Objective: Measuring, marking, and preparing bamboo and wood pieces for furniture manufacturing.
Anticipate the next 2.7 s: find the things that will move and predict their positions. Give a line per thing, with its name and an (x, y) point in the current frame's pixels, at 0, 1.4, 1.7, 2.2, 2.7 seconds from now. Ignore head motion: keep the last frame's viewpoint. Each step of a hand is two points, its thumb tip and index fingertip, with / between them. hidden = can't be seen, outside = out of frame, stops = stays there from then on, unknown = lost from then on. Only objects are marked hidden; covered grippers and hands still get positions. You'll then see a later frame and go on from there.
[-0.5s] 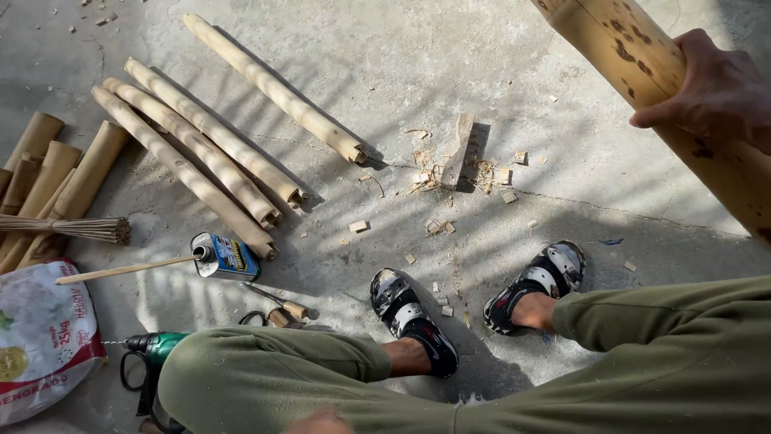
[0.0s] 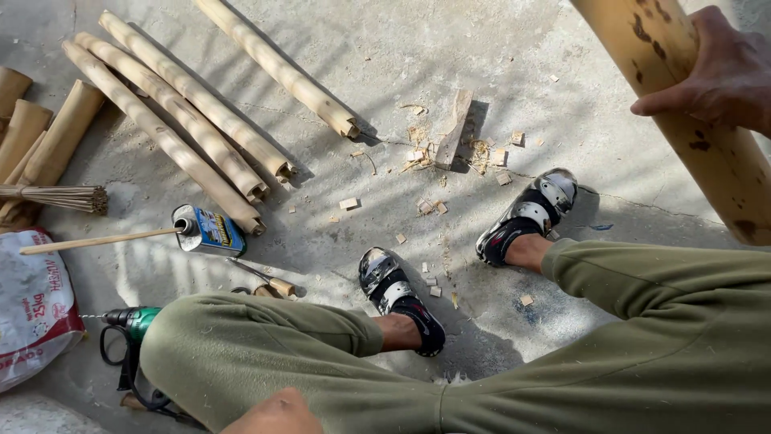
thick brown bamboo piece: (681, 108) (526, 211) (526, 211) (521, 200) (518, 191)
small wooden block: (453, 128) (433, 168) (436, 177) (432, 179) (437, 175)
right hand: (637, 116)/(675, 60) (500, 229)/(498, 191) (501, 222)/(493, 198) (493, 211)/(487, 183) (468, 192)/(467, 162)

